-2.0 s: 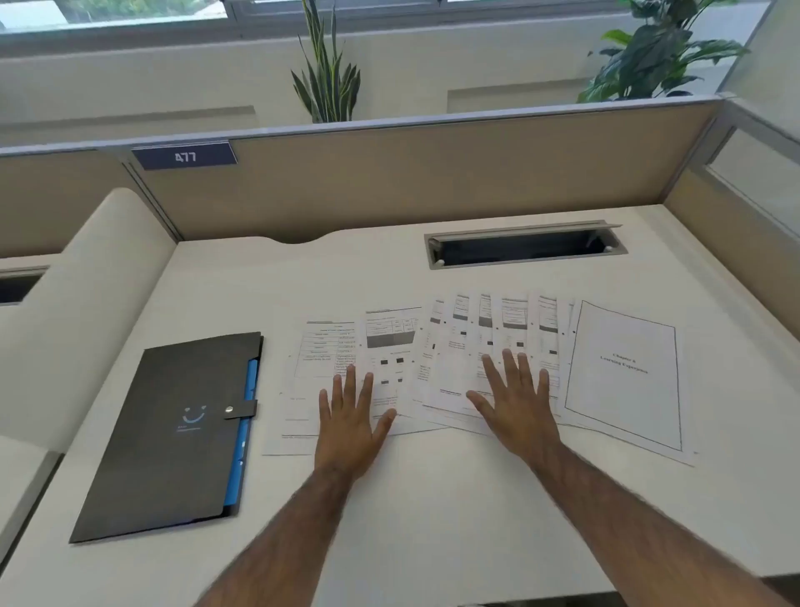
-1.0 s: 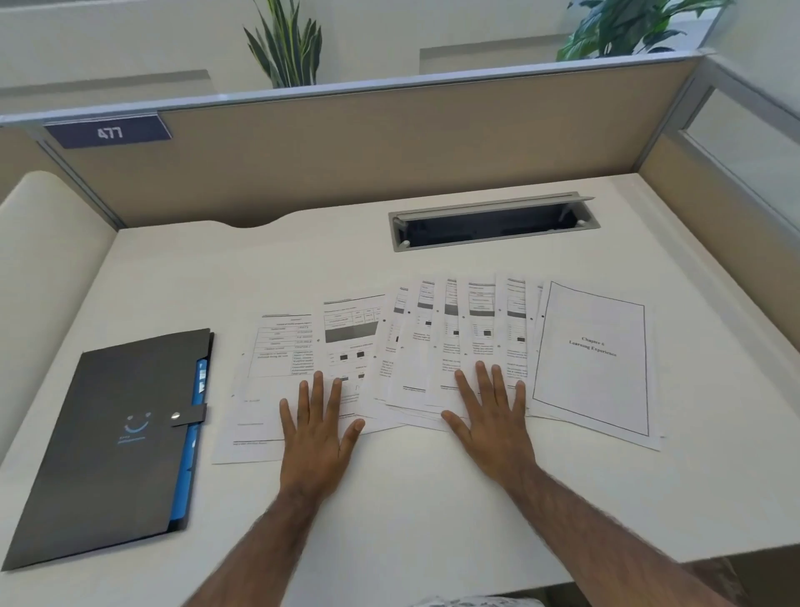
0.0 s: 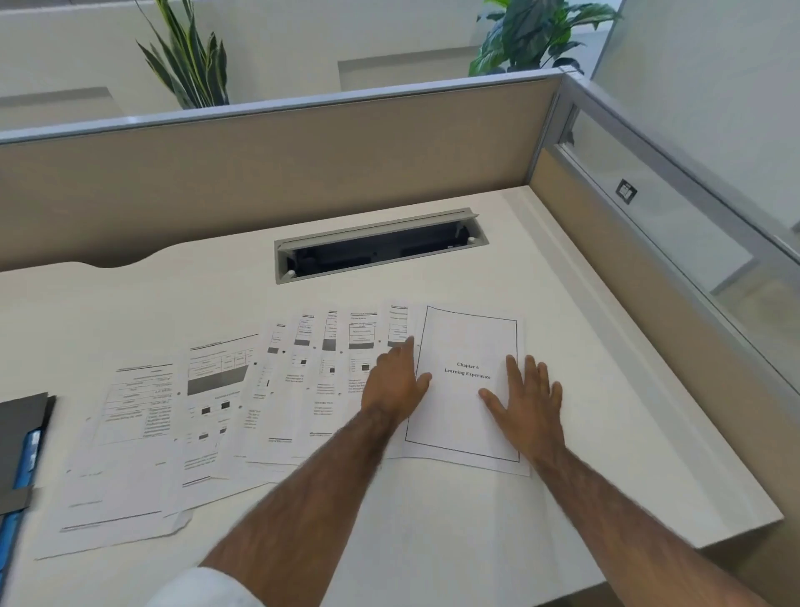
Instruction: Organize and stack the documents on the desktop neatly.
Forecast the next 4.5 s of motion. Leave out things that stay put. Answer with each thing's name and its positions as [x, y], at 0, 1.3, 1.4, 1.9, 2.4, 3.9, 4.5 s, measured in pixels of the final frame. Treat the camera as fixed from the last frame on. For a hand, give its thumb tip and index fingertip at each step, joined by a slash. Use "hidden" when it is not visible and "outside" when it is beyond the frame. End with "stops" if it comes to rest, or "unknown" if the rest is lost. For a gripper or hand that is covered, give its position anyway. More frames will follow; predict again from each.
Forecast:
stack of white printed documents: [465, 383] [433, 355] [441, 346] [428, 336] [425, 387] [411, 335] [419, 334]
left hand: [427, 373]/[407, 337] [403, 319]/[406, 318] [404, 313]/[404, 309] [394, 340]/[389, 324] [360, 376]/[340, 362] [376, 328]/[387, 320] [377, 333]/[382, 321]
right hand: [486, 389]/[513, 360] [482, 348]/[499, 329] [480, 346]/[487, 322] [458, 339]/[465, 322] [467, 367]/[480, 371] [460, 332]/[451, 311] [467, 333]/[463, 321]

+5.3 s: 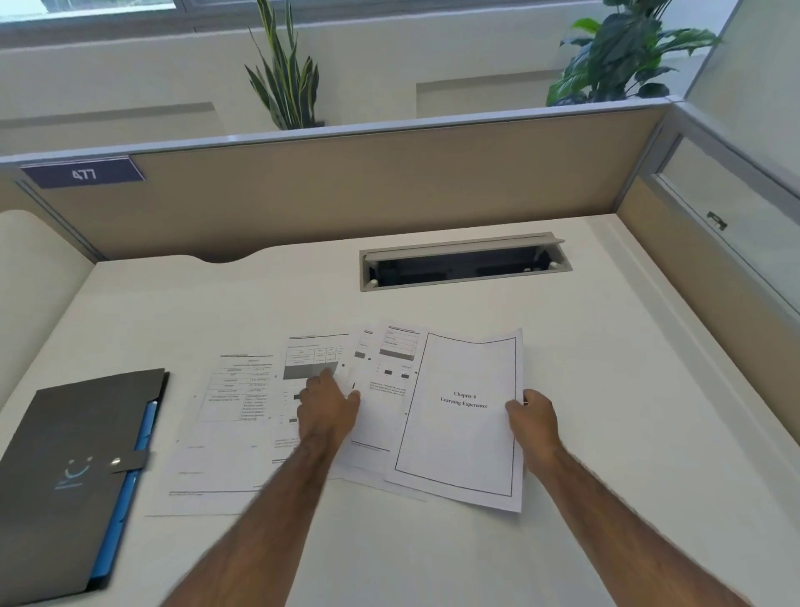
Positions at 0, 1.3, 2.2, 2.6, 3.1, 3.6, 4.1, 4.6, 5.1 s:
stack of white printed documents: [461, 414] [394, 396] [420, 385] [413, 412] [403, 407] [426, 414] [447, 414] [456, 371] [433, 381]
left hand: [356, 392]/[327, 373] [377, 391]/[360, 399] [355, 382]/[345, 385] [351, 398]/[328, 380] [367, 403]/[367, 392] [390, 405]/[387, 397] [410, 419]/[411, 403] [410, 383]/[407, 362] [395, 378]/[395, 367]
right hand: [516, 414]/[518, 412] [416, 346]/[429, 329] [456, 387]/[446, 372] [452, 407]/[443, 399] [446, 377]/[434, 382] [453, 399]/[448, 392] [473, 411]/[472, 390] [486, 363]/[489, 342] [471, 369]/[473, 351]

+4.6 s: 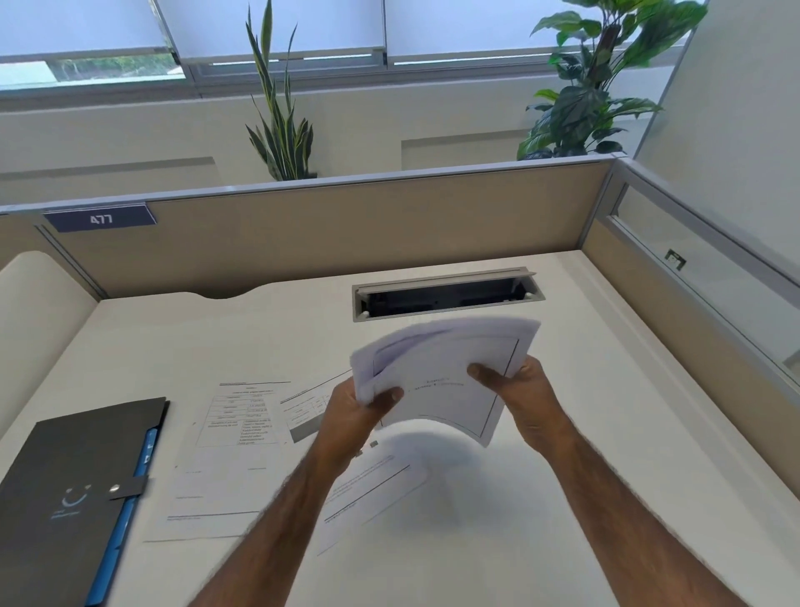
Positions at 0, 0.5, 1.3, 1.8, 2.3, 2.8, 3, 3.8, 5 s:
stack of white printed documents: [441, 379] [422, 391] [365, 442] [310, 446] [285, 448] [275, 439] [268, 410] [283, 392] [265, 341]
left hand: [401, 390]/[398, 373] [387, 388]/[387, 379] [231, 474]/[191, 462] [224, 463]/[185, 453] [213, 432]/[213, 429] [233, 438]/[245, 426] [217, 413]/[230, 405] [237, 395]/[245, 395] [184, 359]/[190, 339]
right hand: [467, 371]/[469, 353] [455, 380]/[456, 364] [403, 426]/[402, 423] [355, 429]/[353, 430] [339, 430]/[334, 412] [314, 413]/[332, 401] [306, 395]/[327, 380] [321, 392]/[318, 385] [321, 393]/[330, 368]

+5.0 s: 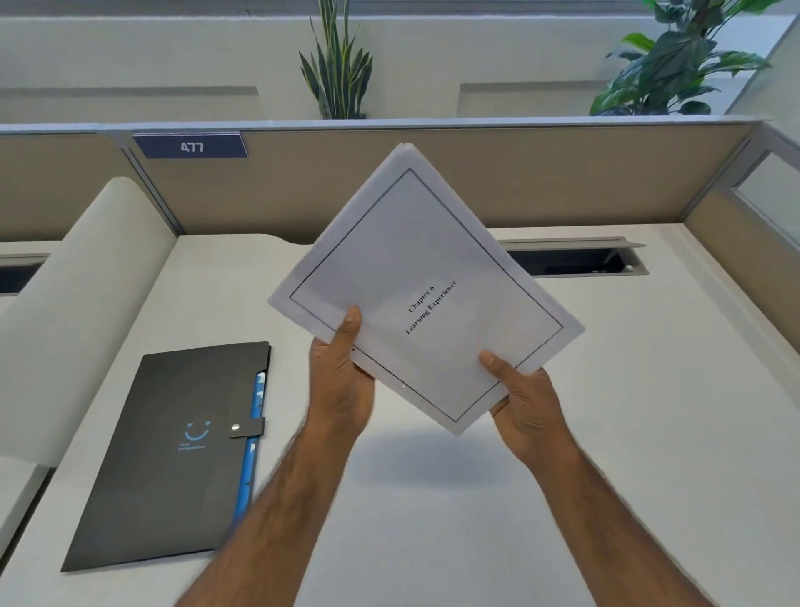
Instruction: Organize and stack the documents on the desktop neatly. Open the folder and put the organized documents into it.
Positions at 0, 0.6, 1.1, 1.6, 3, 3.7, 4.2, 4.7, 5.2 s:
stack of white printed documents: [429, 298] [421, 373] [418, 386] [435, 360] [419, 345] [426, 339] [413, 355] [408, 408] [411, 411]
left hand: [351, 311]/[355, 289] [364, 370]/[362, 355] [363, 382]/[361, 372] [371, 318]/[316, 273] [378, 356]/[382, 349] [377, 348]/[381, 356] [378, 358]/[380, 358] [367, 402]/[352, 391] [358, 408]/[345, 396]
right hand: [483, 358]/[488, 331] [489, 377]/[493, 363] [491, 390]/[494, 365] [472, 341]/[463, 341] [461, 365]/[457, 347] [473, 352]/[468, 337] [463, 376]/[459, 378] [462, 413]/[469, 406] [472, 421]/[466, 414]

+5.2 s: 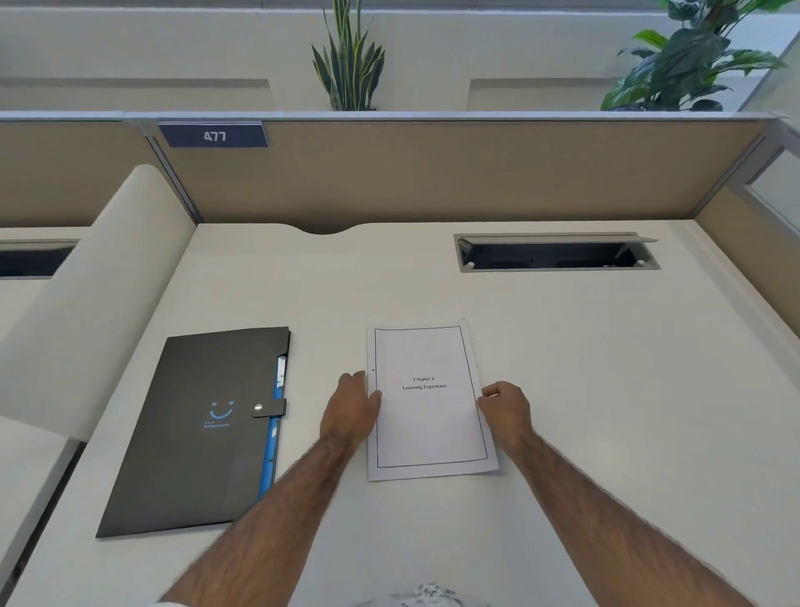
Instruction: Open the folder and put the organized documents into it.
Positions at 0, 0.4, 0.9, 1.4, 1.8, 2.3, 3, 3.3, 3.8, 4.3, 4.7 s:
dark gray accordion folder with blue pockets: [206, 423] [206, 423] [206, 422] [204, 422] [204, 421] [194, 422] [263, 389] [274, 392] [277, 392] [299, 385] [309, 383]
left hand: [377, 391]/[363, 380] [312, 388]/[309, 412] [231, 402]/[224, 381] [238, 409]/[224, 384] [232, 408]/[223, 383] [238, 403]/[220, 380] [227, 358]/[241, 361] [188, 372]/[204, 378] [267, 344]/[255, 369] [257, 347]/[263, 354] [277, 359]/[266, 368]
right hand: [487, 406]/[482, 400] [478, 407]/[471, 411] [347, 410]/[352, 416] [256, 417]/[288, 399] [265, 411]/[274, 404] [282, 394]/[286, 400] [325, 319]/[330, 328] [376, 325]/[380, 332] [349, 319]/[358, 328] [377, 315]/[384, 324] [383, 316]/[392, 324]

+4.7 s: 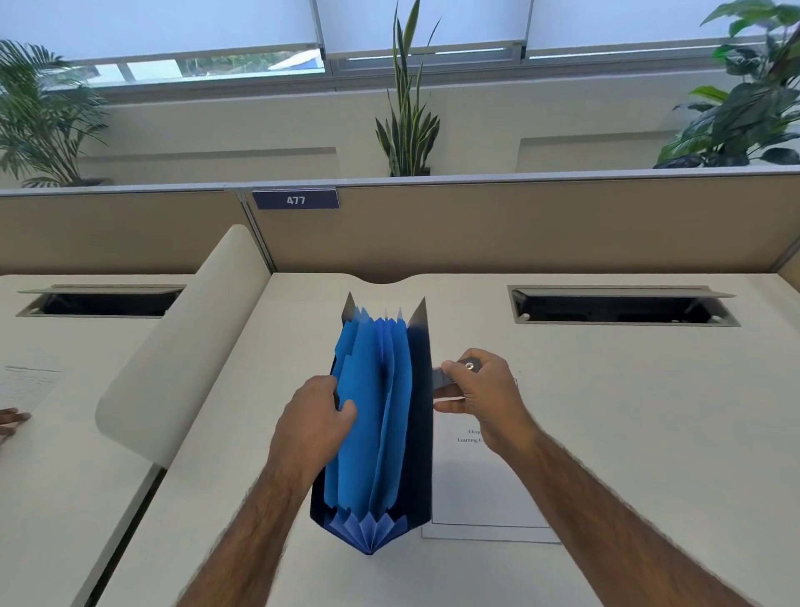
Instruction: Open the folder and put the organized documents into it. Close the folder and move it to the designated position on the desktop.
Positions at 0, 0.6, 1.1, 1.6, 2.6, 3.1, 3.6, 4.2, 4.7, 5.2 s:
stack of white printed documents: [481, 461] [481, 461] [486, 453] [490, 450] [418, 377] [395, 403] [390, 420] [398, 413] [455, 420] hidden
dark gray accordion folder with blue pockets: [375, 428] [399, 423] [395, 421] [391, 422] [399, 434] [409, 433] [407, 431] [407, 432] [434, 435] [444, 451]
left hand: [344, 402]/[334, 410] [360, 400]/[366, 354] [356, 397]/[360, 359] [351, 394]/[351, 360] [360, 396]/[355, 361] [361, 397]/[354, 362] [360, 397]/[355, 363] [357, 394]/[356, 370] [450, 406]/[441, 392] [452, 482]/[429, 436]
right hand: [445, 366]/[453, 375] [493, 381]/[497, 389] [494, 413]/[509, 379] [535, 414]/[532, 418] [443, 289]/[439, 302] [404, 336]/[401, 333] [389, 351]/[387, 349] [427, 372]/[435, 361] [494, 374]/[486, 387] [505, 427]/[512, 441]

